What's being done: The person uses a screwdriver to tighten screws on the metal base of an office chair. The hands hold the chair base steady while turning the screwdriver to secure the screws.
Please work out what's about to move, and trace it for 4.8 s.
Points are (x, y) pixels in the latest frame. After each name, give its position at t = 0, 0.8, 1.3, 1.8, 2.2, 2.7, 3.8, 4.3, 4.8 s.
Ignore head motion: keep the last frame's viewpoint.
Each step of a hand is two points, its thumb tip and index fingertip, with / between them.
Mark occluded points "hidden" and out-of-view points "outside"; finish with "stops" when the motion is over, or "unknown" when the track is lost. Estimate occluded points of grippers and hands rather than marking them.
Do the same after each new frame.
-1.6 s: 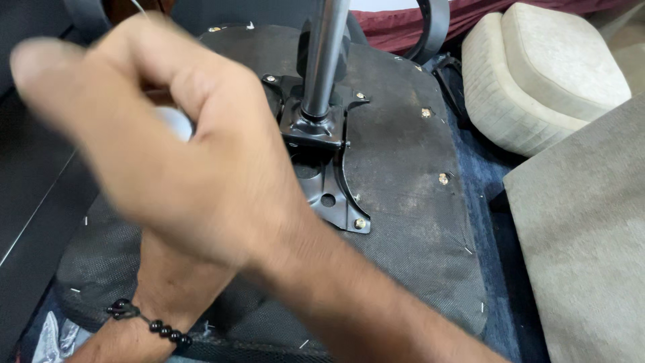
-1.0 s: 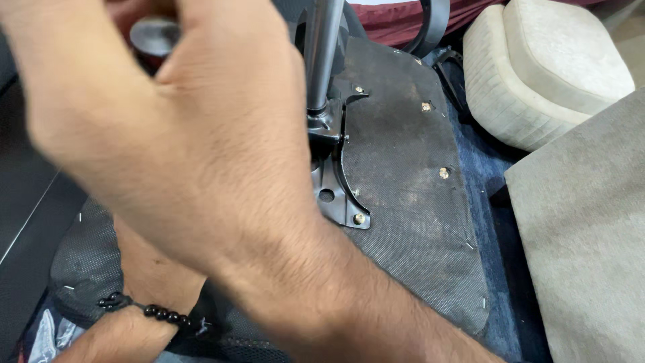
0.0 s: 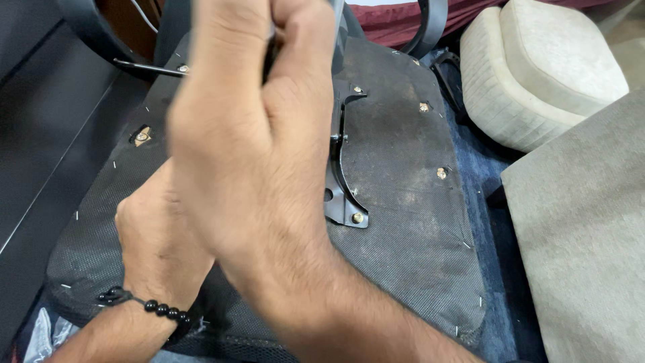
red and black screwdriver: hidden (97, 156) (169, 54) (193, 48) (122, 69) hidden hidden hidden (113, 52)
left hand: (221, 183)/(210, 178) (224, 200)/(226, 200) (229, 208)/(225, 220) (224, 196)/(220, 211) (217, 164)/(214, 177) (220, 196)/(225, 201) (232, 205)/(232, 216) (242, 205)/(232, 220) (239, 195)/(234, 213)
right hand: (239, 20)/(217, 66) (37, 86)/(93, 195) outside/(92, 120) (113, 1)/(124, 96) (73, 47)/(84, 115) (145, 43)/(143, 85) (63, 5)/(85, 91) (92, 25)/(118, 98) (106, 18)/(139, 85)

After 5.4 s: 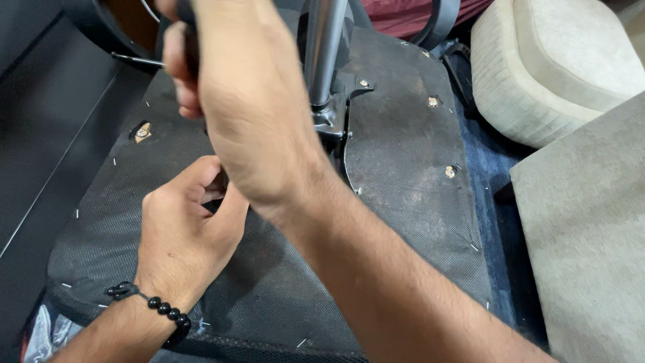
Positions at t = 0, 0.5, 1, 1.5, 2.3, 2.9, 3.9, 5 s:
red and black screwdriver: (192, 50) (222, 97) (181, 96) (196, 12) (195, 123) (223, 16) (231, 29) (138, 71)
left hand: (248, 173)/(242, 177) (247, 169)/(245, 163) (241, 178)/(237, 182) (239, 181)/(238, 183) (240, 179)/(235, 176) (223, 176)/(220, 188) (242, 172)/(233, 161) (232, 181)/(230, 189)
right hand: outside/(175, 45) outside/(184, 13) outside/(145, 43) outside/(151, 32) outside/(157, 79) outside/(165, 73) (138, 13)/(171, 79) (139, 12)/(132, 87)

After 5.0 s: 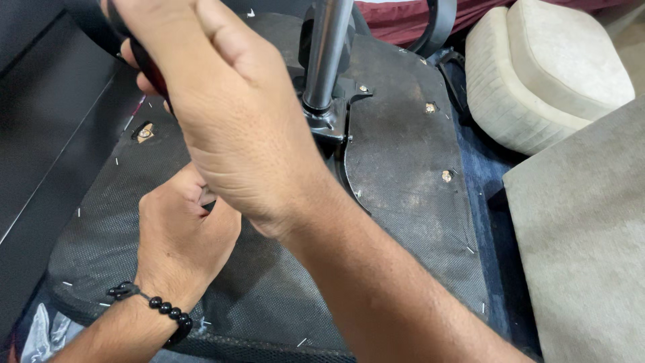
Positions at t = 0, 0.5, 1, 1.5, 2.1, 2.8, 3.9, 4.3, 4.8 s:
red and black screwdriver: (153, 73) (213, 22) (264, 45) (214, 41) (187, 25) (233, 71) (212, 69) (242, 75) (252, 75)
left hand: (237, 182)/(234, 189) (242, 177)/(236, 187) (247, 180)/(237, 178) (243, 174)/(234, 170) (235, 181)/(225, 190) (244, 170)/(232, 163) (237, 176)/(226, 167) (242, 177)/(232, 168) (249, 180)/(240, 181)
right hand: (165, 19)/(150, 88) (147, 5)/(158, 44) (217, 2)/(228, 32) (167, 27)/(224, 42) (126, 54)/(165, 35) (184, 78)/(209, 34) (161, 89)/(188, 57) (166, 83)/(201, 26) (133, 45)/(227, 72)

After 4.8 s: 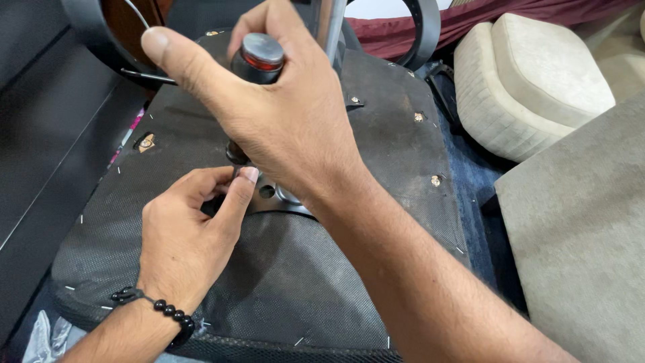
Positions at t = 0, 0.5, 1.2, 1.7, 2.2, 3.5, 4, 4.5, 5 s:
red and black screwdriver: (252, 81) (219, 82) (210, 99) (232, 101) (225, 103) (270, 113) (242, 112) (222, 119) (260, 121)
left hand: (249, 180)/(240, 182) (245, 170)/(232, 171) (241, 179)/(230, 176) (242, 177)/(231, 170) (241, 178)/(230, 172) (244, 189)/(232, 178) (243, 185)/(231, 176) (245, 185)/(236, 182) (247, 189)/(236, 181)
right hand: (150, 54)/(230, 77) (170, 85)/(208, 85) (190, 134)/(228, 110) (199, 131)/(217, 111) (205, 139)/(234, 129) (251, 133)/(252, 104) (222, 145)/(236, 130) (202, 149)/(236, 129) (207, 133)/(238, 135)

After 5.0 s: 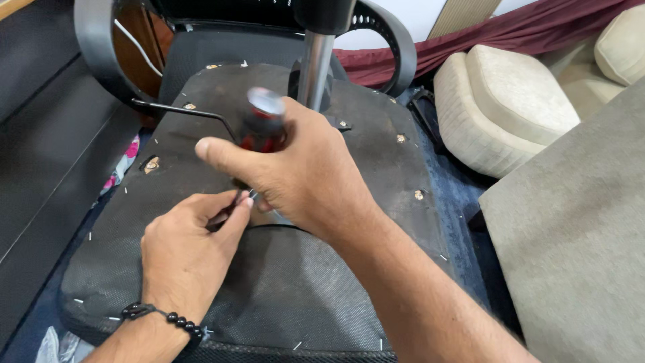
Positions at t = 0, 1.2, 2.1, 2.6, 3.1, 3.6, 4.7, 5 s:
red and black screwdriver: (258, 141) (253, 124) (265, 120) (267, 127) (252, 116) (217, 126) (214, 126) (223, 124)
right hand: (212, 153)/(239, 154) (225, 141)/(230, 137) (218, 131)/(244, 130) (239, 138)/(241, 131) (234, 131)/(236, 111) (212, 159)/(214, 121) (208, 158)/(227, 135) (192, 145)/(220, 134)

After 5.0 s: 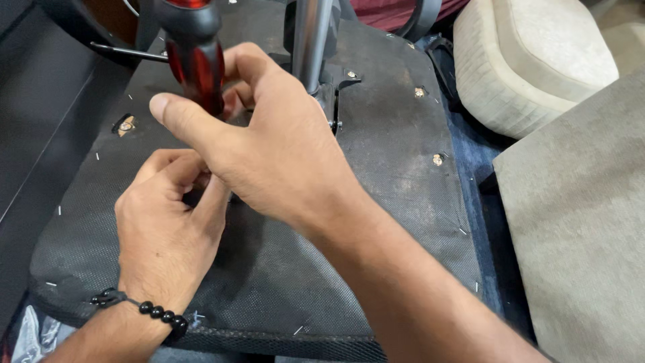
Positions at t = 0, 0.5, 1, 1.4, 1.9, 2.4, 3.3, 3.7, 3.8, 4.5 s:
red and black screwdriver: (201, 79) (195, 68) (224, 97) (212, 96) (229, 103) (238, 108) (194, 93) (179, 87) (173, 91) hidden
left hand: (229, 169)/(218, 174) (232, 169)/(218, 167) (230, 168)/(223, 161) (237, 167)/(227, 163) (234, 175)/(220, 170) (235, 176)/(224, 165) (240, 171)/(224, 179) (234, 173)/(227, 159) (236, 171)/(226, 160) (230, 183)/(223, 174)
right hand: (156, 102)/(196, 90) (131, 75)/(217, 89) (217, 43)/(194, 65) (216, 22)/(186, 50) outside/(191, 40) outside/(287, 32) (138, 6)/(161, 88) outside/(76, 26) outside/(100, 52) (38, 20)/(64, 42)

